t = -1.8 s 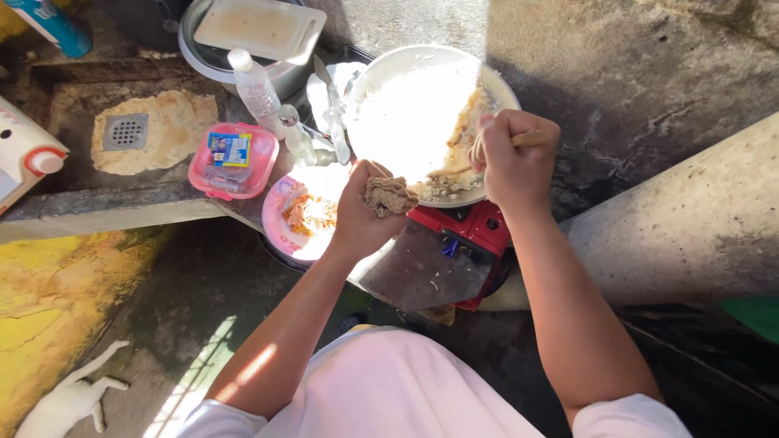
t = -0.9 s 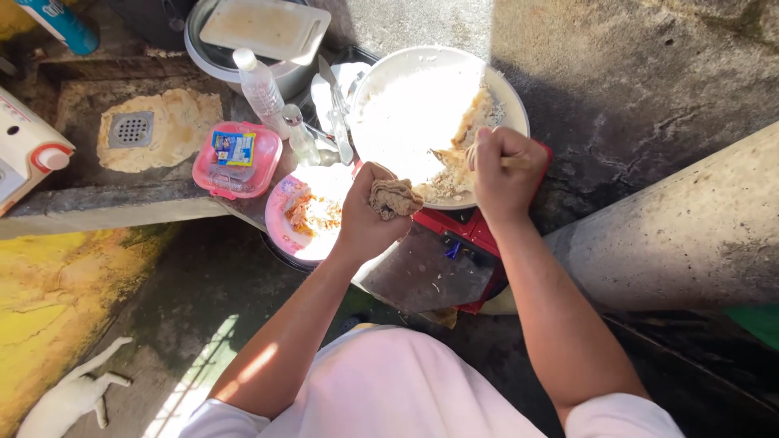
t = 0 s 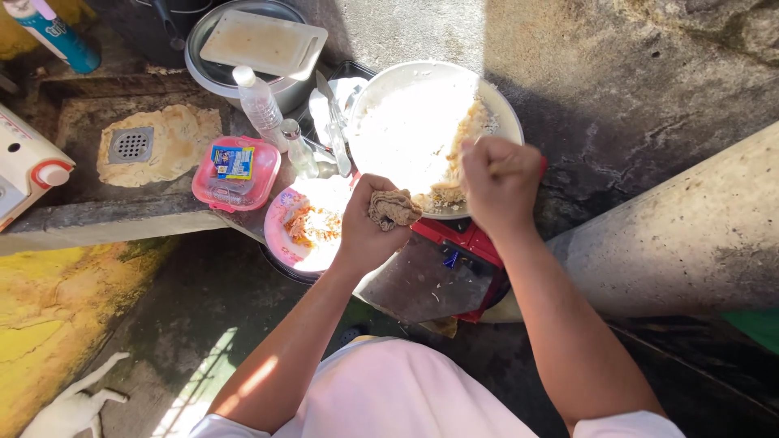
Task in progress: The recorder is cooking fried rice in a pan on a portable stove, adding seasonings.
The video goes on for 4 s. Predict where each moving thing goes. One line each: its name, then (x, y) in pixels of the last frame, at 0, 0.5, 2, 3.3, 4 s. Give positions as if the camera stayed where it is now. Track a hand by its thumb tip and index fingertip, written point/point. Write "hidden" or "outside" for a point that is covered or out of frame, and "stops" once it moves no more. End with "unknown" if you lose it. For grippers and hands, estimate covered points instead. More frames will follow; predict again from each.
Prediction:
wooden spatula: (499, 168) (464, 154) (474, 161) (482, 210) (504, 167)
crumpled brown cloth: (393, 208) (392, 203) (398, 212) (375, 206) (382, 208)
right hand: (471, 137)/(478, 176) (474, 134)/(487, 165) (487, 133)/(491, 167) (555, 217)/(541, 210) (554, 186)/(546, 180)

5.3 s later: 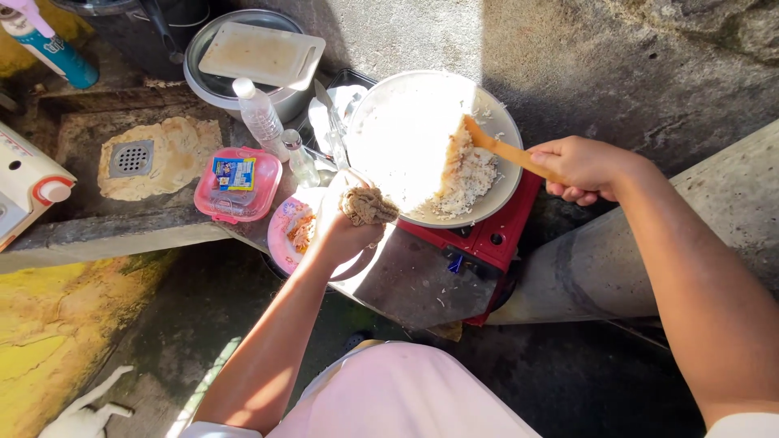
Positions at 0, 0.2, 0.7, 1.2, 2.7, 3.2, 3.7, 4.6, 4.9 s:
wooden spatula: (509, 153) (490, 169) (449, 187) (502, 177) (466, 194) (476, 164) (478, 199) (406, 142) (435, 215)
crumpled brown cloth: (366, 206) (364, 203) (366, 211) (365, 207) (370, 218) (373, 224) (365, 213) (387, 228) (392, 227)
cream frying pan of rice: (433, 148) (431, 145) (430, 150) (423, 144) (391, 138) (397, 145) (406, 144) stops
left hand: (380, 227)/(382, 211) (378, 225)/(381, 211) (378, 232)/(383, 214) (377, 228)/(379, 201) (382, 230)/(367, 202) (384, 236)/(371, 209) (381, 229)/(364, 202) (405, 234)/(385, 214) (405, 238)/(391, 212)
right hand: (533, 158)/(520, 160) (521, 177)/(513, 171) (483, 205)/(477, 194) (559, 203)/(547, 191) (510, 219)/(510, 221) (499, 188)/(498, 167) (538, 206)/(529, 198) (432, 164)/(430, 160) (462, 220)/(460, 210)

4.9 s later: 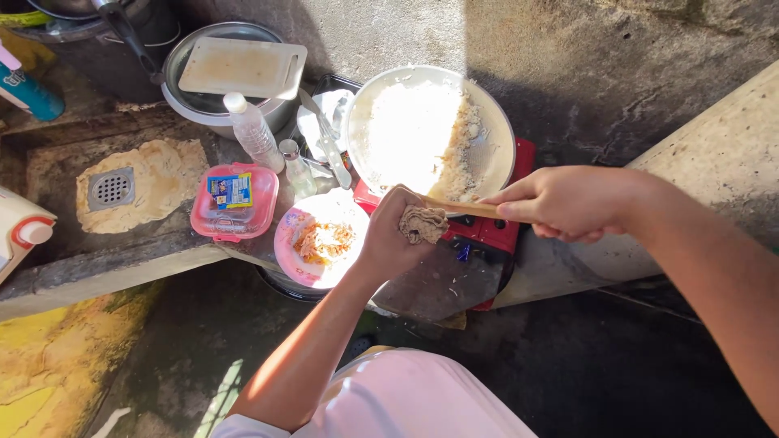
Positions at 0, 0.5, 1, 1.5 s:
wooden spatula: (465, 207) (409, 138) (478, 127) (505, 174)
crumpled brown cloth: (422, 224) (433, 236) (411, 223) (415, 215)
cream frying pan of rice: (430, 139) (426, 144) (436, 145) (465, 143)
left hand: (435, 233)/(421, 209) (435, 242)/(424, 217) (420, 250)/(419, 207) (433, 240)/(413, 199)
right hand: (496, 208)/(486, 199) (427, 155)/(418, 157) (515, 144)/(510, 140) (537, 187)/(528, 177)

